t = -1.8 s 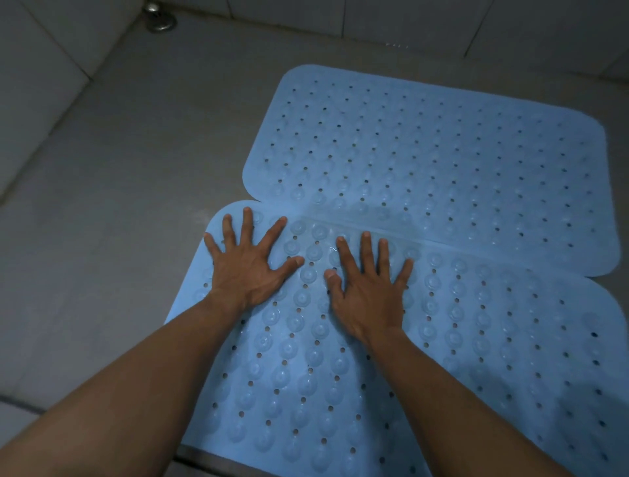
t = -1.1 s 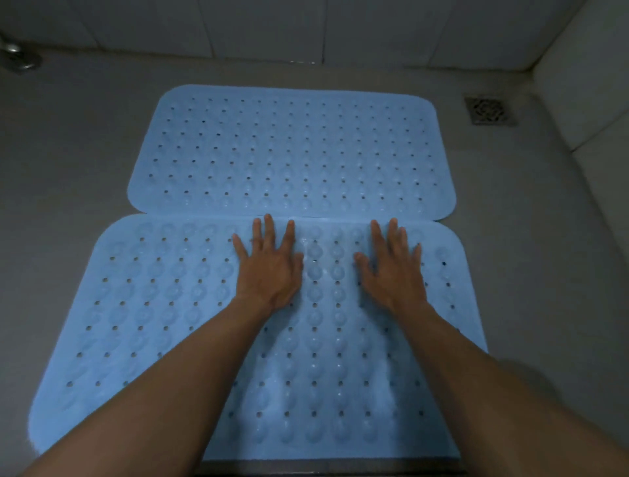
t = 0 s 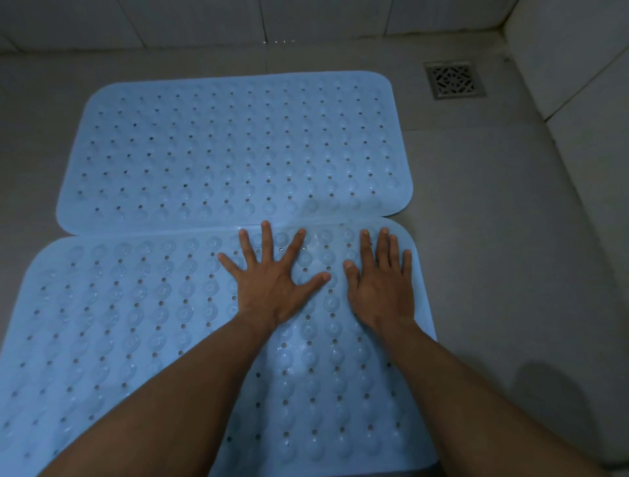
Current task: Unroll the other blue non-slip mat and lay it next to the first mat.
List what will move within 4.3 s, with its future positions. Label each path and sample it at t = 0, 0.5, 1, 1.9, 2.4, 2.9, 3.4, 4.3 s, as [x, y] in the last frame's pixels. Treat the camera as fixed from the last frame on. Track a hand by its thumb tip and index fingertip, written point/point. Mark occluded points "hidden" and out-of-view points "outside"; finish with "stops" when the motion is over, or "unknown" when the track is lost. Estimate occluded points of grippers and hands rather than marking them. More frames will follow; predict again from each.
left hand: [326, 272]/[297, 227] [282, 281]/[264, 236] [75, 397]/[56, 356] [87, 390]/[63, 350] [219, 374]/[213, 330] [303, 369]/[288, 329] [306, 366]/[278, 323] [265, 196]/[222, 111]
right hand: [351, 261]/[370, 230] [346, 272]/[367, 239] [136, 399]/[188, 344] [131, 397]/[174, 342] [267, 377]/[290, 330] [342, 378]/[367, 330] [342, 377]/[367, 328] [384, 233]/[401, 189]

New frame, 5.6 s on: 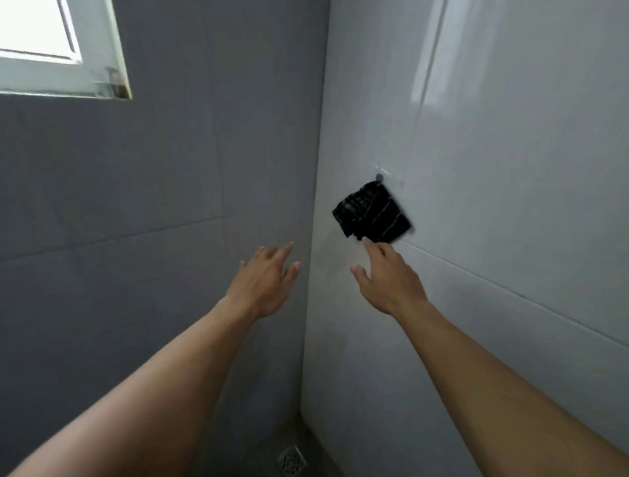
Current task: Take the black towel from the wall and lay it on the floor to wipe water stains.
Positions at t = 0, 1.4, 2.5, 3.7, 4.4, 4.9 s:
black striped towel: [372, 213] [301, 238] [64, 463] outside outside outside
left hand: [297, 261]/[289, 241] [260, 220]/[261, 223] outside outside outside outside
right hand: [355, 263]/[366, 237] [339, 217]/[340, 220] [117, 431]/[112, 430] outside outside outside

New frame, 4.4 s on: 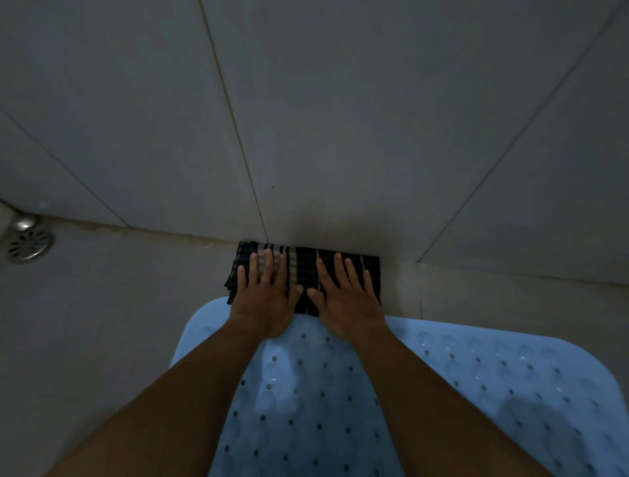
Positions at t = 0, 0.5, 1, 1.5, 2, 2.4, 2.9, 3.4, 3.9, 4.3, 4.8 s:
black striped towel: [306, 276] [334, 279] [337, 280] [400, 288] [457, 295] [503, 299] [557, 305] [566, 313] [626, 351] outside outside
left hand: [298, 283]/[280, 250] [328, 285]/[306, 255] [332, 285]/[317, 254] [397, 294]/[379, 263] [457, 303]/[434, 270] [506, 308]/[480, 274] [563, 318]/[535, 281] [572, 324]/[549, 286] [622, 356]/[628, 321] outside outside
right hand: [312, 287]/[321, 257] [346, 289]/[358, 259] [352, 290]/[362, 259] [419, 298]/[427, 267] [480, 305]/[485, 273] [531, 310]/[534, 278] [583, 318]/[587, 287] [591, 327]/[606, 302] outside outside outside

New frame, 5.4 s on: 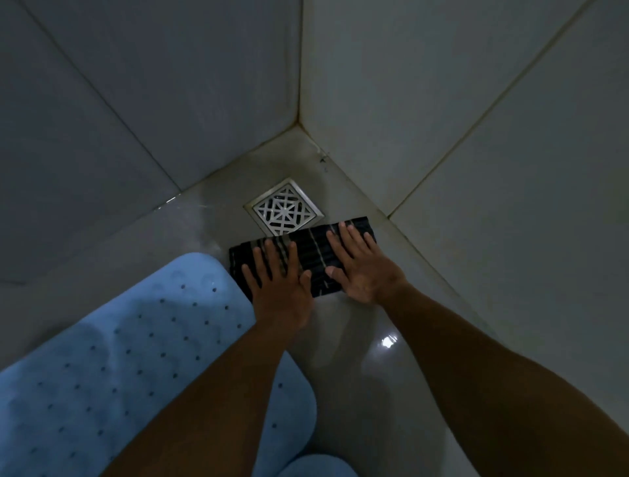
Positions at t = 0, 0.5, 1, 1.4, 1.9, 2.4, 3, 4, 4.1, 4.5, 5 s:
black striped towel: [304, 264] [305, 258] [308, 259] [321, 270] [348, 296] [379, 335] [408, 374] [472, 459] [486, 476] outside outside
left hand: [306, 267]/[288, 239] [312, 264]/[288, 239] [312, 263]/[288, 240] [328, 273]/[300, 253] [355, 302]/[326, 280] [386, 343]/[355, 321] [419, 384]/[387, 361] [487, 476]/[451, 450] outside/[465, 466] outside outside
right hand: [329, 264]/[333, 228] [331, 258]/[327, 220] [334, 259]/[326, 223] [343, 267]/[334, 231] [371, 292]/[358, 256] [397, 330]/[385, 291] [429, 365]/[415, 328] [493, 452]/[478, 408] [509, 471]/[492, 424] outside/[523, 470] outside

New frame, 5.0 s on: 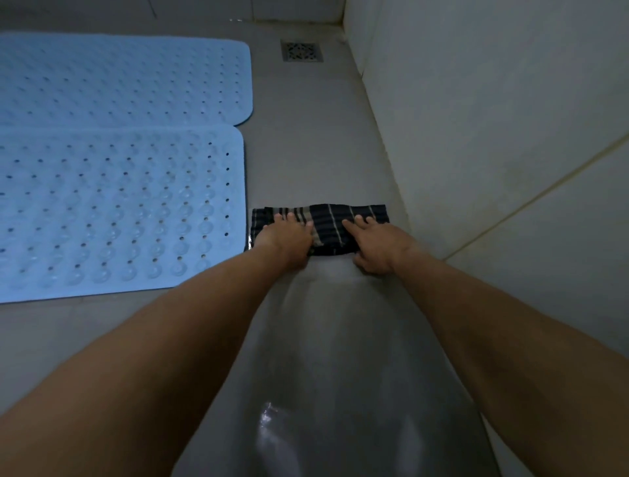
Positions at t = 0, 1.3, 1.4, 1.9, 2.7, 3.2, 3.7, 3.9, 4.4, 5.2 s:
black striped towel: [321, 229] [299, 322] [298, 320] [251, 329] [204, 325] [148, 328] [66, 341] [41, 343] outside outside
left hand: [304, 249]/[305, 216] [298, 318]/[286, 285] [292, 328]/[284, 288] [241, 335]/[236, 292] [190, 330]/[169, 298] [137, 330]/[110, 302] [46, 341]/[29, 306] [19, 343]/outside outside outside
right hand: [355, 250]/[346, 215] [321, 311]/[325, 277] [317, 316]/[320, 278] [266, 331]/[273, 289] [213, 321]/[222, 286] [158, 325]/[164, 295] [90, 346]/[100, 304] [63, 346]/[75, 305] outside outside

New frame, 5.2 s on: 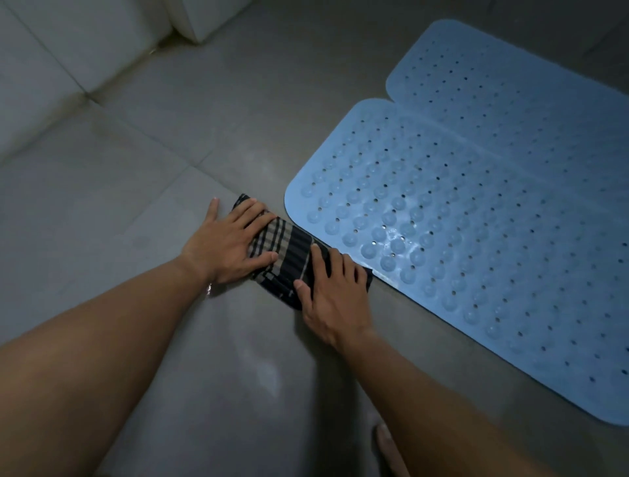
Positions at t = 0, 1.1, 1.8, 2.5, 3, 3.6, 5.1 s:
black striped towel: [292, 256] [226, 187] [255, 133] [290, 93] [320, 65] [330, 52] [380, 8]
left hand: [276, 250]/[271, 210] [216, 173]/[209, 152] [256, 128]/[246, 100] [292, 85]/[282, 62] [321, 58]/[310, 38] [331, 45]/[322, 26] outside
right hand: [301, 277]/[320, 245] [226, 207]/[250, 182] [271, 146]/[293, 125] [306, 100]/[327, 85] [337, 68]/[354, 54] [345, 55]/[363, 46] [393, 10]/[415, 3]

